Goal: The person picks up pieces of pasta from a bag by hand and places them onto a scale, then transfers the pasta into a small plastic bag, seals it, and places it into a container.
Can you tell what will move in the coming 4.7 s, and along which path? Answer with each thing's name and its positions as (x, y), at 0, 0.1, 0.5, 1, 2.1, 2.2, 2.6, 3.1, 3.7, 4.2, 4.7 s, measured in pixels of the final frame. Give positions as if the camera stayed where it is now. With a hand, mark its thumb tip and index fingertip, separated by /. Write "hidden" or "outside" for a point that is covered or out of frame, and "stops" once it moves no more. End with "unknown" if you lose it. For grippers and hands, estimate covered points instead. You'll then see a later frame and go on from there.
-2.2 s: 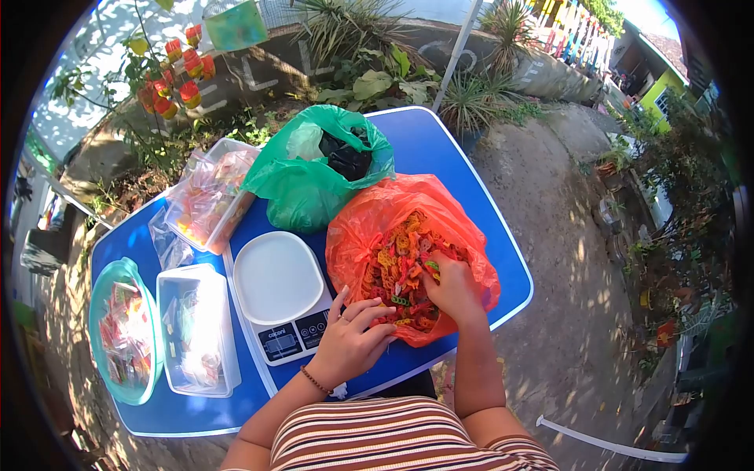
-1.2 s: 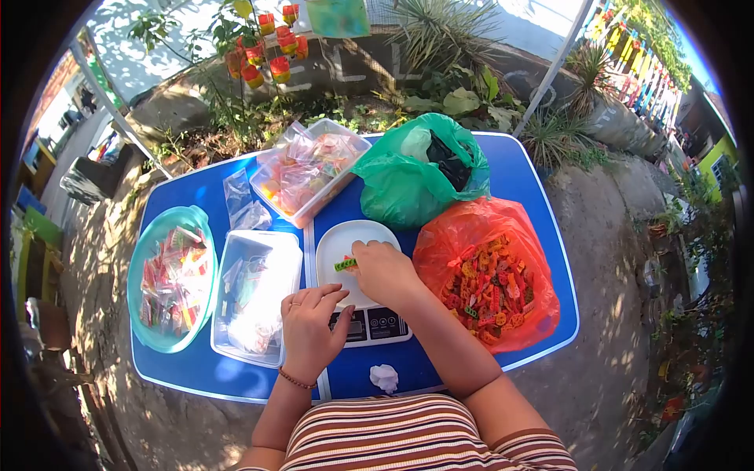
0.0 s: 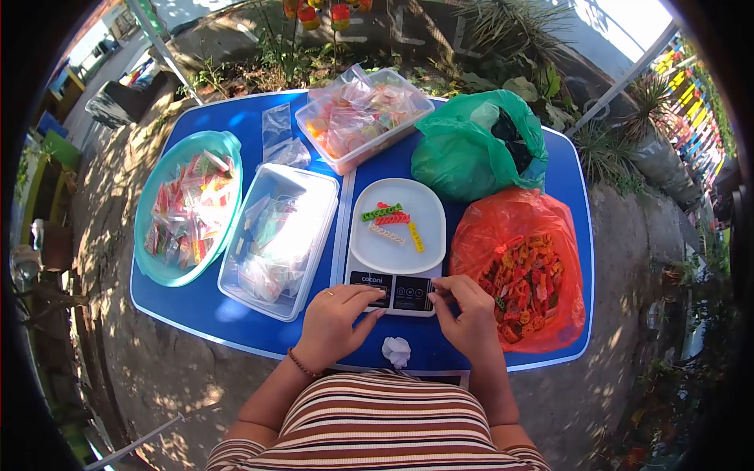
left hand: (379, 315)/(381, 296) (379, 315)/(380, 298) (367, 315)/(369, 304) (359, 309)/(361, 291) (359, 308)/(361, 292) (359, 309)/(360, 293) (363, 312)/(365, 296) (342, 306)/(345, 291) (276, 305)/(271, 293) (272, 295)/(260, 273) (268, 282)/(263, 273)
right hand: (435, 296)/(436, 283) (430, 298)/(433, 285) (423, 302)/(425, 288) (420, 252)/(427, 245) (416, 303)/(419, 291) (416, 304)/(418, 292) (420, 309)/(422, 296) (376, 312)/(376, 293) (292, 252)/(284, 242) (279, 262)/(277, 260) (303, 255)/(304, 249)

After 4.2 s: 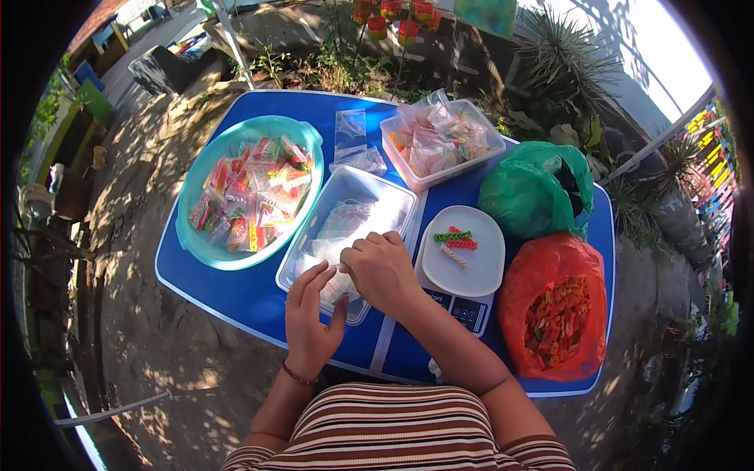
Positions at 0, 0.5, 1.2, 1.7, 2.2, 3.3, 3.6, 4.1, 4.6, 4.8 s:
green spiral pasta piece: (452, 237) (452, 237) (452, 237) (452, 237) (452, 237) (452, 237) (446, 236) (463, 287) (455, 318) (466, 322)
red spiral pasta piece: (456, 231) (456, 231) (456, 231) (456, 231) (456, 231) (456, 231) (465, 250) (481, 289) (470, 311) (469, 311)
white spiral pasta piece: (455, 257) (455, 257) (455, 257) (455, 257) (459, 269) (439, 334) (433, 332) (416, 331) hidden hidden
small clear zip bag: (339, 280) (360, 275) (331, 278) (441, 331) (434, 332) (445, 335) (436, 325) (430, 321) (442, 331) (448, 332)
left hand: (344, 298)/(338, 274) (343, 284)/(339, 274) (316, 285)/(300, 276) (440, 323)/(450, 311) (447, 326)/(442, 320) (444, 316)/(454, 314) (433, 303)/(446, 301) (439, 309)/(437, 294) (452, 327)/(453, 308) (455, 333)/(456, 316)
right hand: (350, 266)/(348, 263) (386, 264)/(390, 259) (362, 306)/(362, 278) (457, 321)/(467, 312) (473, 281)/(475, 273) (462, 322)/(459, 317) (464, 249)/(459, 234) (488, 296)/(486, 287) (484, 312)/(482, 303) (482, 312)/(481, 301)

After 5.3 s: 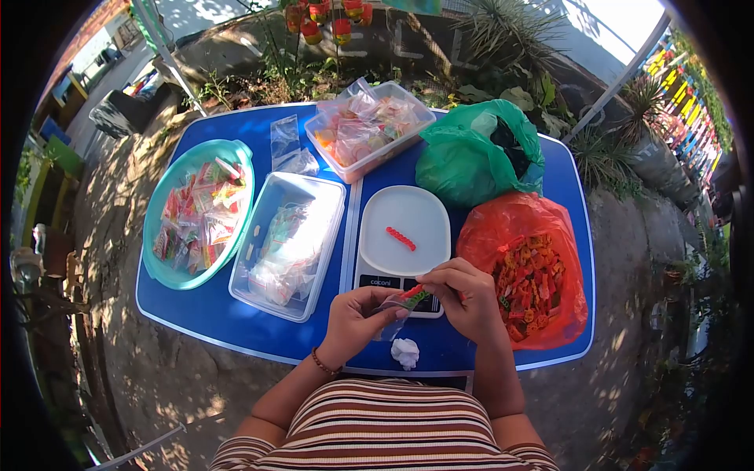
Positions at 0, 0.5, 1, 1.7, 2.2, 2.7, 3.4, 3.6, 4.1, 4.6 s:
green spiral pasta piece: (413, 300) (410, 312) (408, 326) (412, 326) (395, 331) (380, 329) (389, 332) (391, 333) (399, 335) (405, 325)
red spiral pasta piece: (412, 292) (404, 287) (413, 293) (407, 301) (385, 328) hidden hidden hidden hidden hidden
red spiral pasta piece: (401, 239) (401, 239) (401, 239) (401, 239) (401, 239) (400, 249) (402, 293) (405, 297) (391, 322) hidden
small clear zip bag: (396, 314) (404, 320) (406, 315) (407, 319) (392, 322) (379, 318) (392, 312) (398, 318) (394, 325) (411, 317)
left hand: (403, 313)/(403, 293) (389, 294)/(405, 286) (400, 308)/(407, 285) (394, 299)/(406, 293) (394, 305)/(406, 303) (388, 305)/(390, 298) (399, 314)/(398, 297) (395, 309)/(406, 304) (389, 298)/(407, 299) (396, 320)/(396, 312)
right hand: (426, 287)/(423, 277) (425, 285)/(416, 280) (424, 286)/(427, 278) (414, 299)/(417, 290) (413, 294)/(407, 285) (418, 257)/(420, 248) (423, 297)/(418, 289) (410, 306)/(417, 296) (402, 319)/(406, 306) (416, 321)/(423, 317)

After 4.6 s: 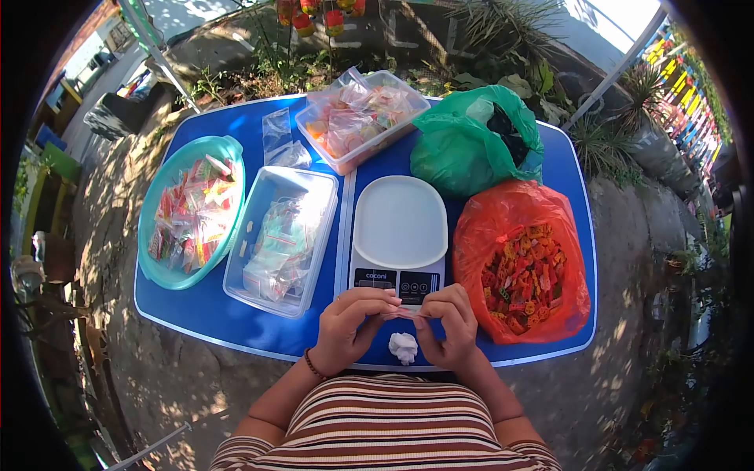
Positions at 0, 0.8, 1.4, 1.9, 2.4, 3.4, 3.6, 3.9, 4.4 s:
green spiral pasta piece: (400, 321) (409, 302) hidden hidden (223, 266) hidden hidden hidden hidden
small clear zip bag: (406, 312) (410, 305) (410, 313) (377, 322) (219, 271) hidden hidden hidden hidden
left hand: (391, 315)/(391, 307) (387, 313)/(386, 309) (399, 325)/(400, 315) (369, 328)/(366, 316) (232, 300)/(220, 296) (408, 324)/(417, 293) (467, 332)/(490, 302) (485, 329)/(501, 310) (479, 317)/(480, 315)
right hand: (412, 316)/(419, 312) (431, 313)/(440, 308) (413, 321)/(420, 316) (381, 324)/(379, 313) (238, 298)/(223, 286) (432, 304)/(442, 277) (501, 312)/(515, 289) (522, 315)/(534, 295) (518, 300)/(520, 286)

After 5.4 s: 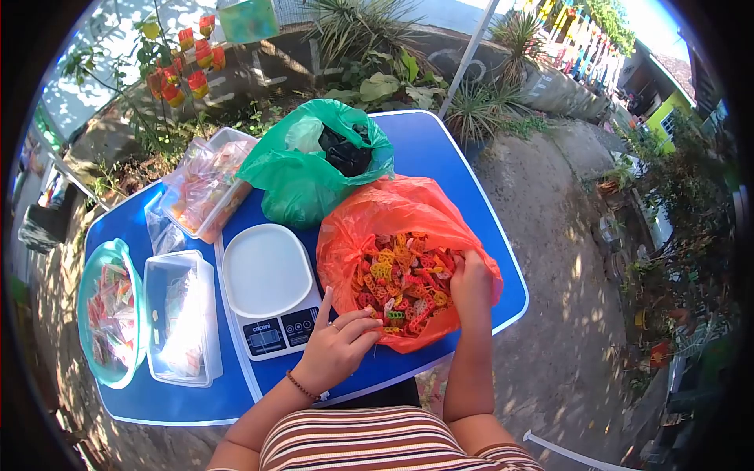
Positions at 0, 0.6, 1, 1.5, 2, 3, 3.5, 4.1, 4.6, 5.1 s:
right hand: (456, 256)/(457, 251) (433, 262)/(432, 252) (438, 246)/(439, 237) (448, 254)/(456, 249) (427, 257)/(429, 251) (430, 254)/(430, 259) (396, 267)/(406, 265) (385, 294)/(385, 277) (388, 289)/(386, 278) (392, 277)/(401, 277)

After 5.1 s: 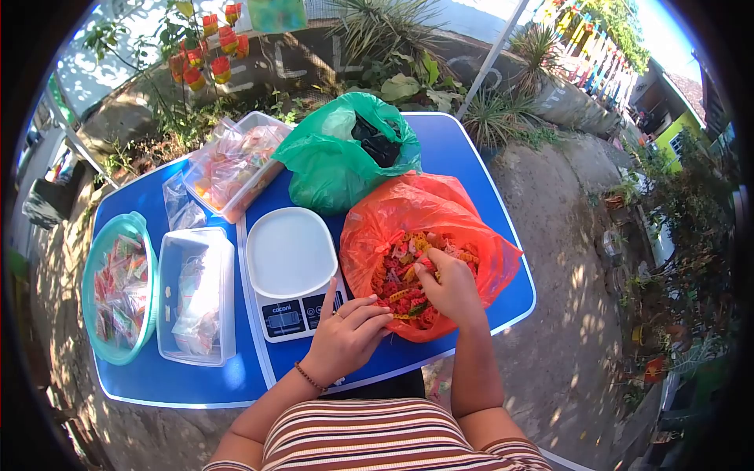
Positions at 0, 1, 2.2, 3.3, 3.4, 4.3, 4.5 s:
orange and red pasta pieces: hidden hidden hidden hidden (410, 285) (363, 271) (299, 261)
left hand: (385, 331)/(387, 323) (329, 321)/(324, 308) (396, 337)/(401, 332) (380, 340)/(390, 337) (381, 340)/(391, 337) (343, 335)/(345, 320) (300, 330)/(297, 317)
right hand: (416, 264)/(424, 265) (333, 259)/(324, 238) (445, 302)/(450, 285) (427, 281)/(435, 276) (412, 296)/(421, 291) (363, 283)/(380, 279) (305, 273)/(316, 266)

